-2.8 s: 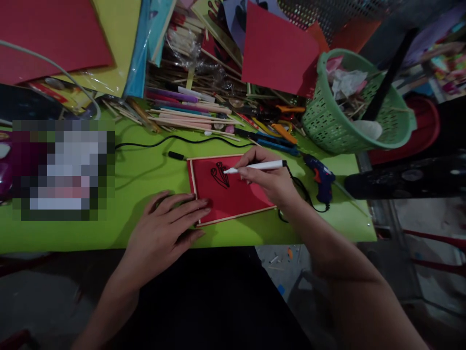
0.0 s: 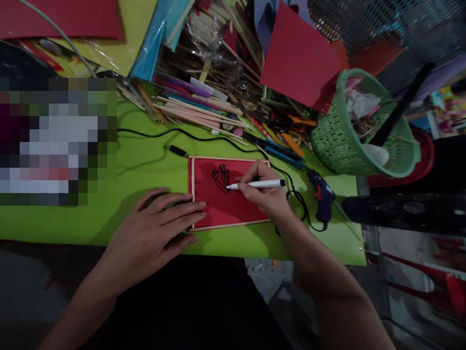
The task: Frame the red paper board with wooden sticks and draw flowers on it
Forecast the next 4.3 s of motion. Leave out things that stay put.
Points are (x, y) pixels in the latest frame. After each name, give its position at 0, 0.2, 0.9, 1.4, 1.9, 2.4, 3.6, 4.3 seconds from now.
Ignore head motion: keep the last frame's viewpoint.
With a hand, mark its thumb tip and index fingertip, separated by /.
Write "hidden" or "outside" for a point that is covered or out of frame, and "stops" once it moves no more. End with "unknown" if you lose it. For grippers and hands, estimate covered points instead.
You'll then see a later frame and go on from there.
white marker pen with black tip: (256, 185) (256, 185) (252, 181) (249, 179) (249, 180) (252, 180) (290, 166) (271, 183)
left hand: (192, 232)/(208, 214) (193, 233)/(209, 214) (193, 233)/(207, 214) (193, 232)/(207, 214) (194, 233)/(208, 212) (193, 233)/(209, 212) (208, 184)/(212, 170) (207, 149)/(201, 148)
right hand: (238, 185)/(246, 186) (237, 184)/(245, 185) (233, 180)/(242, 181) (230, 179)/(239, 179) (232, 177)/(240, 179) (236, 178)/(243, 181) (277, 157)/(281, 161) (253, 183)/(258, 181)

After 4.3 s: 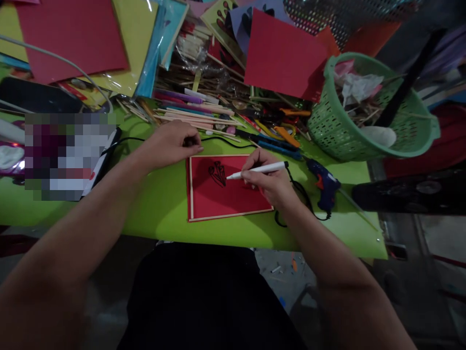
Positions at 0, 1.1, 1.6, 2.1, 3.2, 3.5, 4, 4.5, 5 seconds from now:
white marker pen with black tip: (257, 171) (250, 180) (252, 178) (251, 179) (250, 181) stops
left hand: (201, 148)/(197, 149) (198, 152)/(196, 151) (199, 152)/(196, 151) (199, 153)/(196, 151) (199, 154)/(196, 152) (199, 152)/(196, 151) (199, 153)/(196, 151) (199, 159)/(197, 150) (187, 210)/(200, 201)
right hand: (239, 173)/(247, 171) (233, 183)/(241, 182) (235, 180)/(243, 180) (233, 181)/(242, 181) (232, 183)/(242, 182) stops

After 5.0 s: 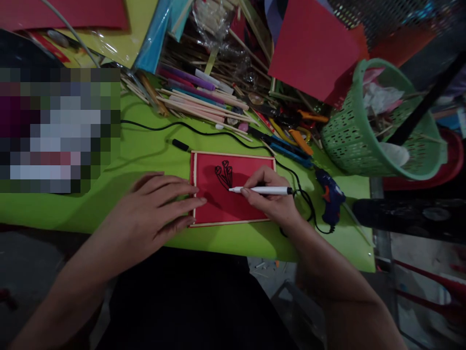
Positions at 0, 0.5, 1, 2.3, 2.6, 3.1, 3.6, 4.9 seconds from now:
white marker pen with black tip: (261, 191) (258, 190) (252, 187) (243, 186) (243, 186) (245, 188) (249, 189) (259, 188)
left hand: (188, 214)/(205, 205) (191, 222)/(205, 210) (193, 222)/(205, 210) (192, 221)/(204, 209) stops
right hand: (241, 191)/(249, 191) (238, 189)/(247, 190) (233, 188)/(241, 187) (225, 189)/(229, 186) (225, 189)/(230, 188) (226, 191)/(233, 191) (230, 192)/(237, 191) (240, 189)/(247, 191)

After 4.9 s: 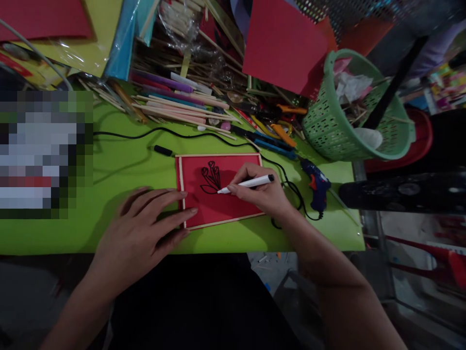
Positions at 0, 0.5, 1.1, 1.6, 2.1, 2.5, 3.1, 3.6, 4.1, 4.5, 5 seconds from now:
white marker pen with black tip: (245, 185) (248, 182) (250, 180) (265, 172) (253, 186) stops
right hand: (227, 188)/(235, 189) (229, 186)/(237, 187) (231, 182)/(239, 185) (252, 171)/(249, 168) (234, 187)/(243, 186) stops

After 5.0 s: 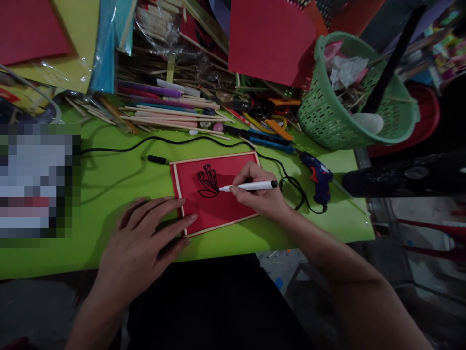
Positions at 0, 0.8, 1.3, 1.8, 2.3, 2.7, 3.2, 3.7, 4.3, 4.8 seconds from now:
white marker pen with black tip: (248, 187) (250, 182) (255, 180) (258, 177) (258, 181) (255, 185) (251, 189) (246, 191) stops
right hand: (229, 190)/(239, 189) (230, 183)/(240, 182) (238, 177)/(246, 179) (242, 175)/(252, 178) (242, 180)/(251, 183) (238, 186)/(247, 187) (231, 192)/(240, 192) (227, 193)/(235, 193) stops

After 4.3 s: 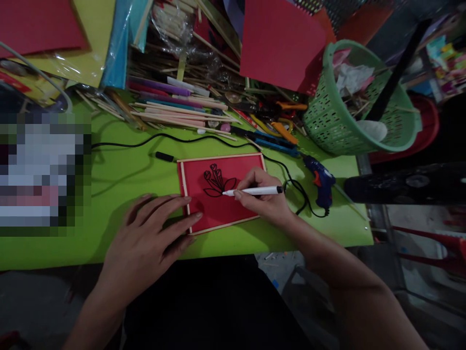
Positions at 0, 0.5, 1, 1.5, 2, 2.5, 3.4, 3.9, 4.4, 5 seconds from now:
white marker pen with black tip: (252, 192) (253, 191) (252, 191) (253, 191) (271, 179) (294, 166) (273, 173) (260, 183) (257, 185) (278, 171)
left hand: (185, 232)/(201, 216) (184, 232)/(200, 215) (185, 232)/(200, 216) (185, 232)/(200, 216) (185, 231)/(197, 212) (194, 165)/(191, 158) (216, 153)/(206, 155) (215, 158)/(206, 155) (215, 157)/(205, 155) (209, 152)/(204, 155)
right hand: (234, 193)/(242, 192) (234, 193)/(241, 193) (233, 194)/(242, 193) (235, 193)/(243, 192) (252, 178)/(260, 176) (279, 160)/(283, 164) (256, 174)/(259, 173) (242, 185)/(251, 185) (240, 187)/(248, 186) (263, 167)/(270, 168)

